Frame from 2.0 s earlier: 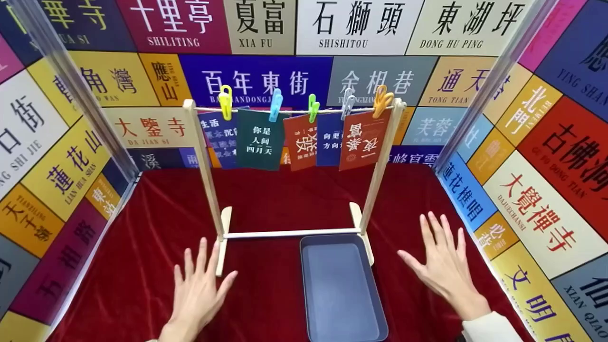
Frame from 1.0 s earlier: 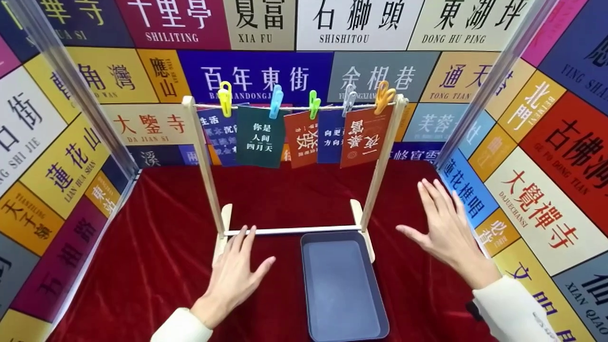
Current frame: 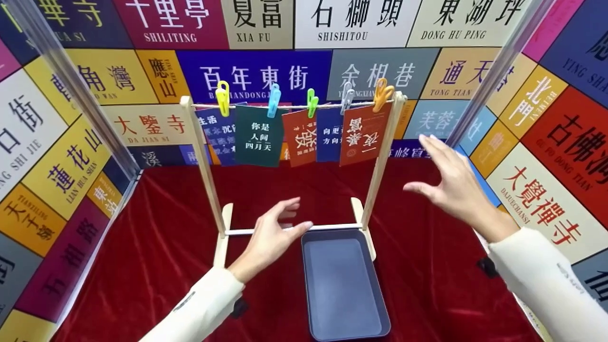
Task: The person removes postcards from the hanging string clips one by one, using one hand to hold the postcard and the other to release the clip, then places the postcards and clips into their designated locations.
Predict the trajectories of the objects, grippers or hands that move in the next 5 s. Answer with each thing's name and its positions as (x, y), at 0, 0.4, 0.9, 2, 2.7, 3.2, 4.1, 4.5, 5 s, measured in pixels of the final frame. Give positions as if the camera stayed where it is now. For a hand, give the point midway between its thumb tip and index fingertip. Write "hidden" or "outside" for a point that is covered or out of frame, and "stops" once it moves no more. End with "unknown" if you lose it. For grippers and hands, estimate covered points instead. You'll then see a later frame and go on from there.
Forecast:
red postcard reading 一夜暴富: (363, 135) (363, 135) (363, 135) (363, 135) (364, 137) (364, 138) (363, 145) (358, 148) (346, 162)
left hand: (313, 207) (327, 194) (339, 172) (348, 151) (354, 149) (351, 147) (350, 155) (345, 159) (332, 173)
right hand: (417, 159) (412, 140) (408, 109) (384, 83) (383, 84) (383, 87) (393, 78) (395, 76) (401, 84)

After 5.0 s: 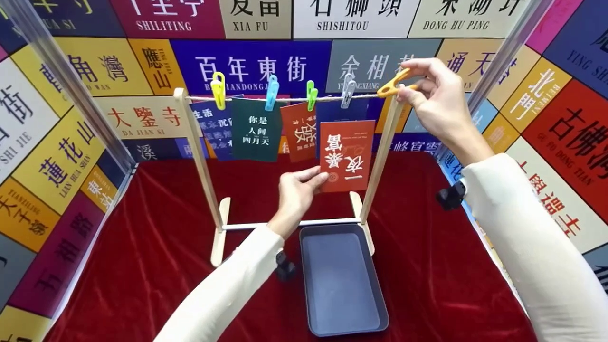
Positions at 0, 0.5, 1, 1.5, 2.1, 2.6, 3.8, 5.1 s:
red postcard reading 一夜暴富: (346, 156) (340, 162) (329, 175) (320, 186) (306, 198) (298, 208) (276, 237) (264, 263)
orange clip: (394, 85) (389, 98) (376, 116) (364, 136) (358, 153) (353, 165) (346, 195) (333, 230)
left hand: (332, 167) (327, 173) (314, 186) (307, 197) (295, 209) (287, 218) (266, 247) (255, 269)
right hand: (404, 76) (398, 91) (389, 109) (377, 130) (371, 147) (364, 159) (356, 190) (344, 226)

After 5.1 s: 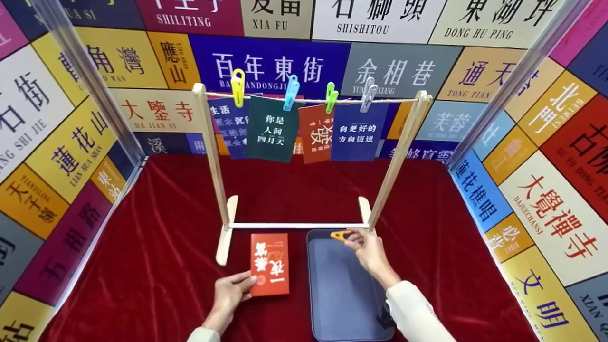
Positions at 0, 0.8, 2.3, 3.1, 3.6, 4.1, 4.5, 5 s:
red postcard reading 一夜暴富: (270, 264) (272, 272) (271, 275) stops
orange clip: (341, 235) (338, 245) (336, 249) stops
left hand: (261, 270) (265, 276) (264, 276) (268, 273) (274, 269) (283, 261) (291, 255) (298, 244)

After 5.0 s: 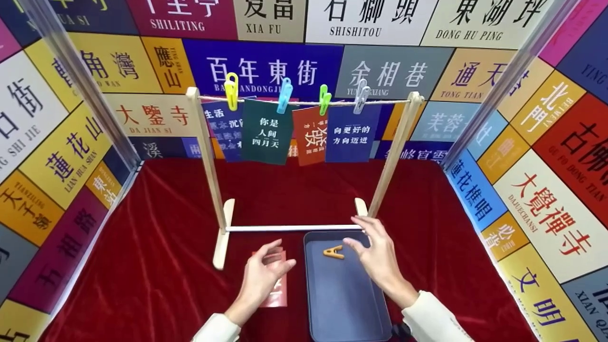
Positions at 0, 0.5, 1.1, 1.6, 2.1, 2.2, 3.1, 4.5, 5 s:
left hand: (295, 247) (305, 230) (313, 219) (320, 207) (323, 198) (323, 197) (329, 177) (329, 154) (331, 149)
right hand: (354, 225) (362, 212) (365, 202) (371, 187) (374, 175) (374, 173) (371, 144) (371, 87) (368, 82)

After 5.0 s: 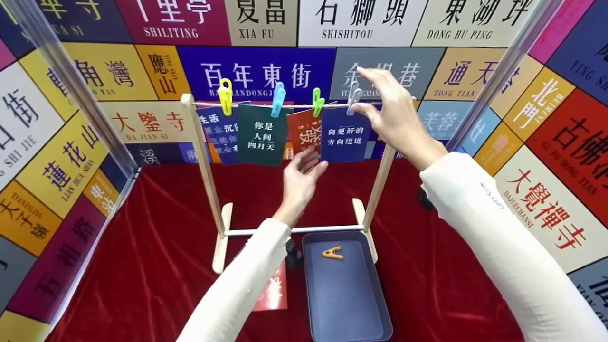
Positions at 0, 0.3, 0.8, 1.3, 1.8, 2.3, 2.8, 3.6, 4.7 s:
blue postcard reading 向更好的方向迈进: (345, 135) (345, 135) (345, 136) (346, 138) (346, 140) (347, 142) (349, 147) (346, 153) (336, 163)
left hand: (326, 151) (330, 152) (335, 154) (334, 155) (333, 156) (333, 158) (334, 164) (331, 170) (320, 179)
right hand: (360, 84) (356, 86) (356, 85) (356, 85) (356, 87) (356, 88) (358, 82) (365, 79) (374, 96)

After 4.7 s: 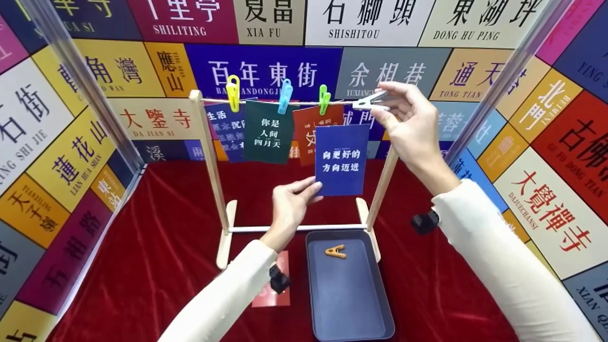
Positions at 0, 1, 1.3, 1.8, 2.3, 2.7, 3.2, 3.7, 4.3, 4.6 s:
blue postcard reading 向更好的方向迈进: (341, 161) (318, 184) (314, 190) (307, 202) (299, 213) (293, 221) (283, 234) (281, 248) (277, 268) (272, 275)
pale gray clip: (371, 102) (361, 146) (357, 156) (350, 172) (346, 186) (343, 198) (338, 214) (335, 232) (334, 243) (334, 248)
left hand: (325, 177) (304, 201) (301, 207) (293, 218) (286, 229) (281, 237) (273, 250) (270, 262) (267, 280) (262, 286)
right hand: (380, 94) (373, 139) (369, 150) (362, 164) (358, 179) (355, 192) (350, 209) (347, 225) (347, 238) (345, 243)

